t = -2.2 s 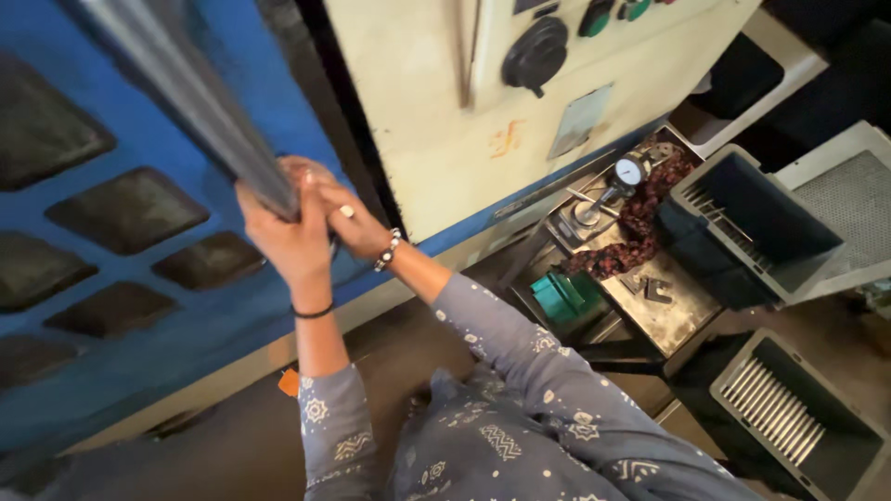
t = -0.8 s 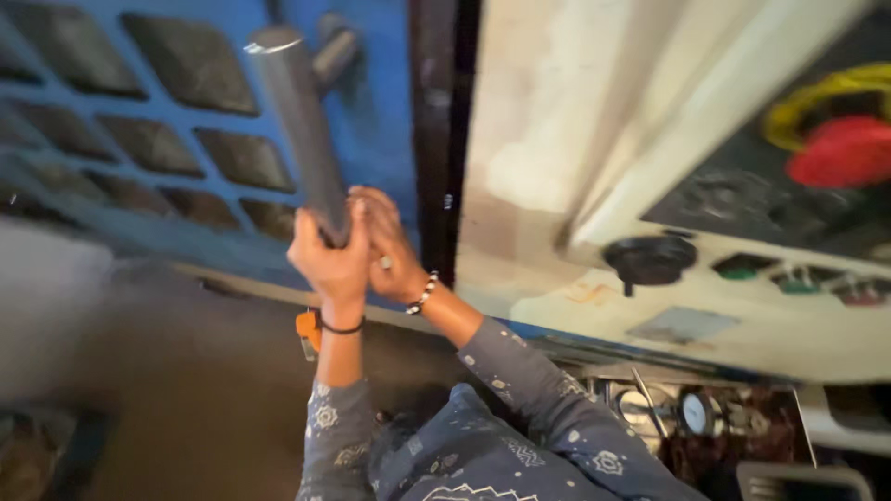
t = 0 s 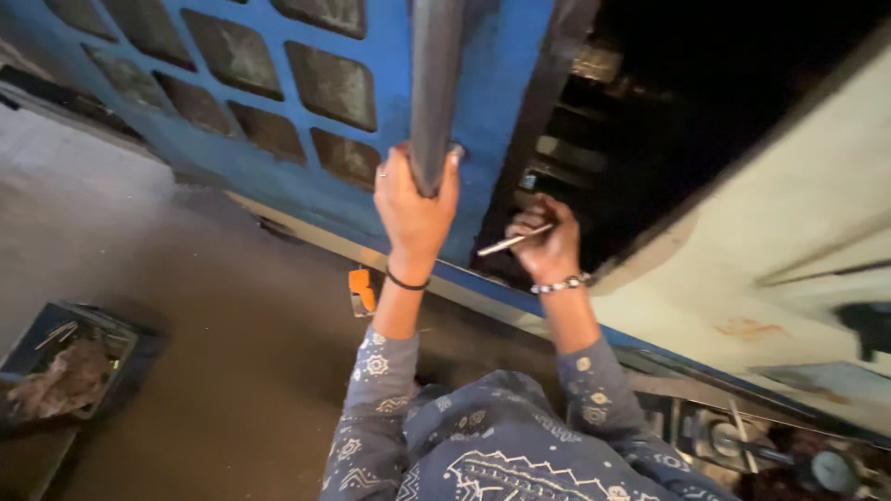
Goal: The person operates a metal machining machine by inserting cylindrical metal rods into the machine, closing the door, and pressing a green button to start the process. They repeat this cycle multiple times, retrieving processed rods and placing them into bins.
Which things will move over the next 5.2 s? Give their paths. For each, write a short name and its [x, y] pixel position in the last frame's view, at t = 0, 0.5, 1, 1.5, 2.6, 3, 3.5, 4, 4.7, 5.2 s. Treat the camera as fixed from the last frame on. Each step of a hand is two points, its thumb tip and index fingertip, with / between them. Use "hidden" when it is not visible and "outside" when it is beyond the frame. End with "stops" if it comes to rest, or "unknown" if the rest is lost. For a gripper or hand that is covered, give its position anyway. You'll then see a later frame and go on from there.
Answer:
blue sliding machine door with windows: [306, 104] [250, 64] [271, 24] [293, 40] [209, 75] [195, 78] [233, 95] [242, 92] [275, 67] [165, 45]
cylindrical metal rod: [515, 239] [524, 317] [515, 290] [513, 267] [433, 124] [458, 101] [489, 73] [454, 118] [450, 60] [445, 71]
cylindrical metal rod: hidden hidden hidden hidden [440, 43] [440, 43] [451, 47] [452, 47] [452, 49] [441, 87]
left hand: [453, 158]/[420, 149] [413, 153]/[382, 142] [392, 199]/[357, 171] [363, 223]/[350, 232] [253, 177]/[232, 187] [239, 167]/[217, 177] [244, 155]/[223, 164] [248, 148]/[229, 159] [250, 136]/[228, 140] [235, 162]/[219, 176]
right hand: [553, 197]/[545, 204] [552, 282]/[541, 281] [540, 253]/[528, 253] [527, 220]/[519, 230] [454, 68]/[445, 72] [491, 76]/[474, 68] [524, 73]/[495, 59] [493, 60]/[474, 71] [442, 54]/[457, 61] [426, 127]/[467, 77]

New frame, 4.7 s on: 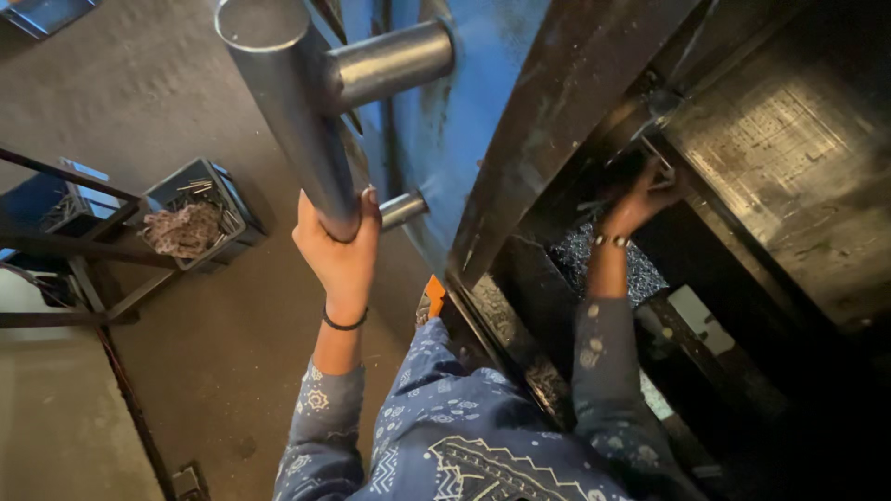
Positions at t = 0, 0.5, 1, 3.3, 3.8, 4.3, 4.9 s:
blue sliding machine door with windows: [439, 125] [339, 51] [339, 72] hidden hidden hidden [635, 190]
cylindrical metal rod: [663, 181] [619, 213] [627, 221] outside outside hidden hidden
left hand: [370, 190]/[345, 186] [344, 201]/[322, 212] [346, 192]/[323, 197] unknown
right hand: [648, 143]/[660, 151] [577, 207]/[661, 178] [581, 203]/[660, 170] outside outside outside outside

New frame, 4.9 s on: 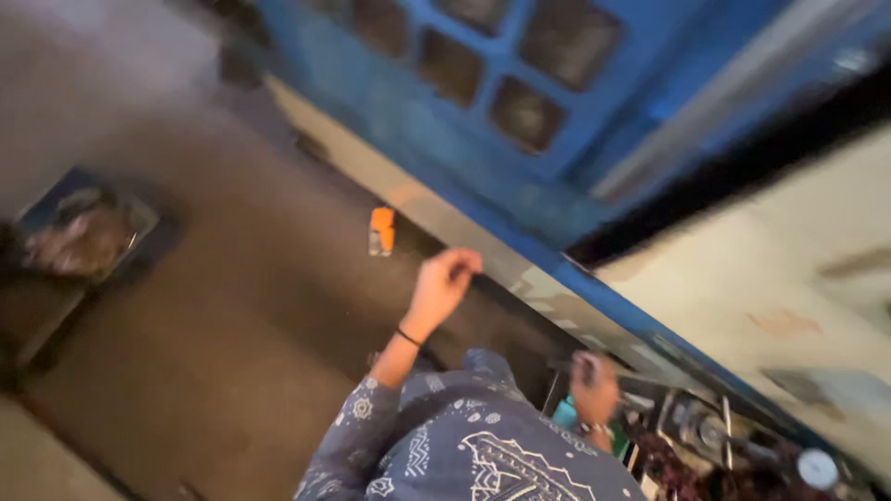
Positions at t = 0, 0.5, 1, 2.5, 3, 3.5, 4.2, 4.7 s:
left hand: [466, 269]/[476, 259] [253, 311]/[253, 306] [111, 311]/[109, 307] outside unknown
right hand: [578, 359]/[581, 354] [277, 292]/[276, 287] [107, 278]/[92, 279] outside outside outside outside outside

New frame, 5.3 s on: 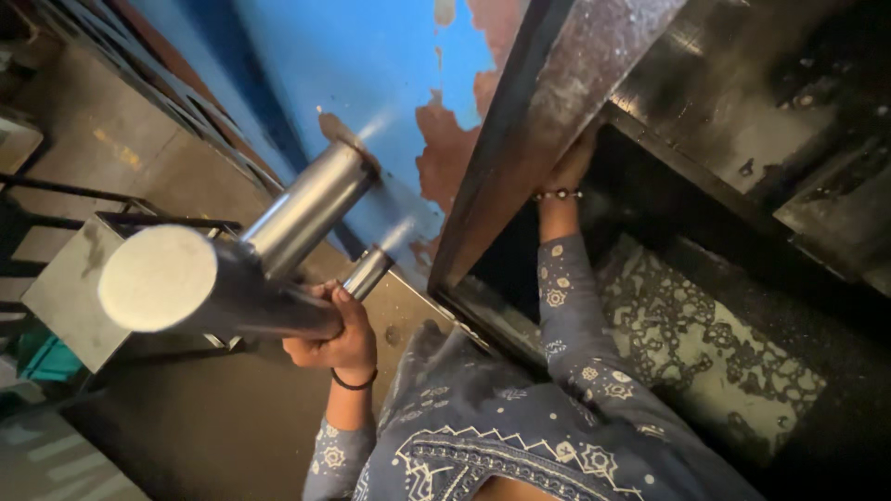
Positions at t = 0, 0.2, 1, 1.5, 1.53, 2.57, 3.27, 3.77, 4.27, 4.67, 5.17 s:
rusty blue sliding machine door: [334, 125] [325, 126] [275, 94] [283, 85] [279, 87] [293, 202] [415, 285] [496, 339] outside stops
cylindrical metal rod: hidden hidden [571, 111] [576, 103] [575, 102] outside outside outside outside outside outside
left hand: [338, 286]/[319, 290] [336, 289]/[314, 292] [320, 294]/[305, 296] [326, 289]/[309, 292] [327, 288]/[308, 290] [352, 231]/[306, 206] unknown
right hand: [593, 104]/[568, 74] [609, 94]/[581, 67] [552, 79]/[569, 76] [557, 82]/[563, 79] [555, 81]/[562, 79] outside outside outside outside outside outside

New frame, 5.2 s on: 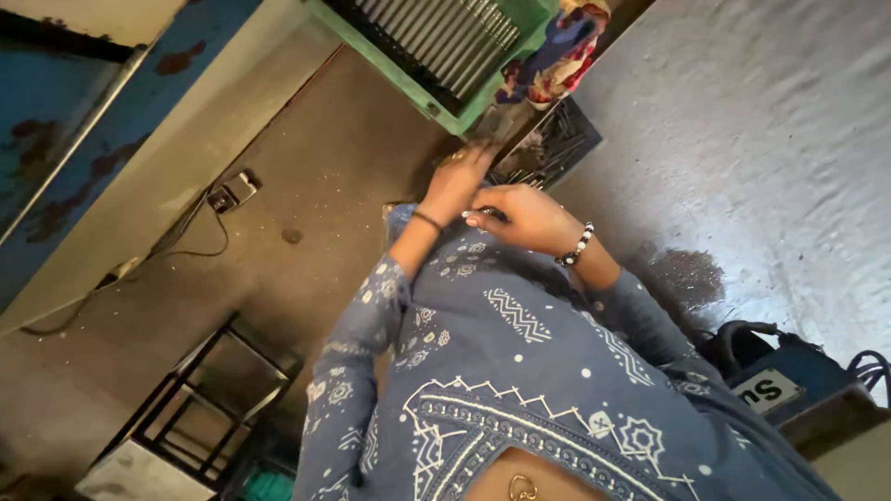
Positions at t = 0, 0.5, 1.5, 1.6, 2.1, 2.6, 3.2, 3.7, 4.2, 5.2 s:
cylindrical metal rod: [490, 213] [495, 176] [487, 159] [484, 159] [478, 153] [464, 170] [475, 178] [565, 64] [500, 87] [283, 349]
small metal plug gauge: hidden hidden [437, 133] [434, 134] [423, 139] [413, 152] [409, 170] [447, 167] hidden hidden
left hand: [483, 176]/[495, 139] [474, 170]/[482, 143] [446, 136]/[443, 115] [439, 137]/[436, 116] [427, 147]/[422, 124] [422, 149]/[417, 123] [417, 155]/[412, 127] [455, 169]/[448, 143] [445, 162]/[447, 150] [322, 402]/[317, 395]
right hand: [471, 225]/[477, 215] [477, 185]/[481, 176] [449, 139]/[454, 157] [449, 139]/[454, 156] [437, 126]/[443, 148] [424, 147]/[431, 162] [428, 149]/[429, 162] [564, 34]/[554, 33] [511, 73]/[493, 99] [290, 355]/[284, 342]

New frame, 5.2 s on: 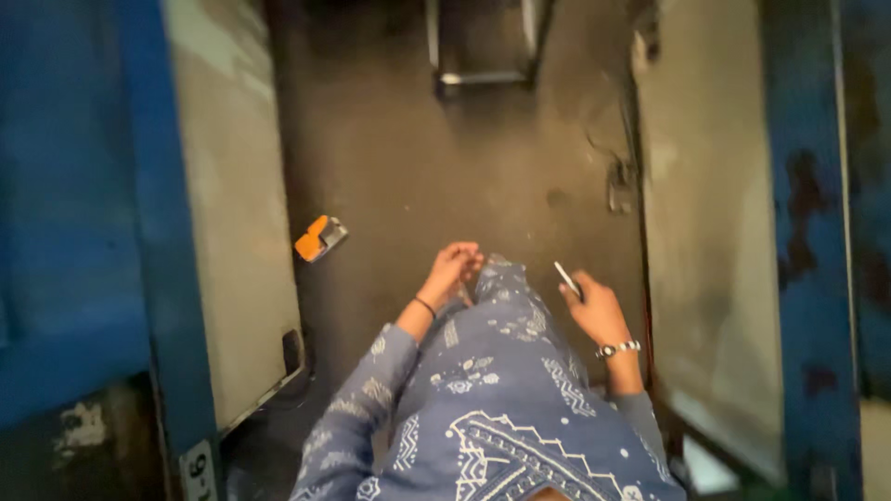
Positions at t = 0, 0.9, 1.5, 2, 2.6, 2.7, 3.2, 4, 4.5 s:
cylindrical metal rod: [568, 281] outside outside outside outside outside outside hidden hidden
left hand: [476, 241]/[482, 237] [393, 12]/outside outside outside outside outside outside outside outside
right hand: [562, 286]/[572, 286] outside outside outside outside outside outside outside outside

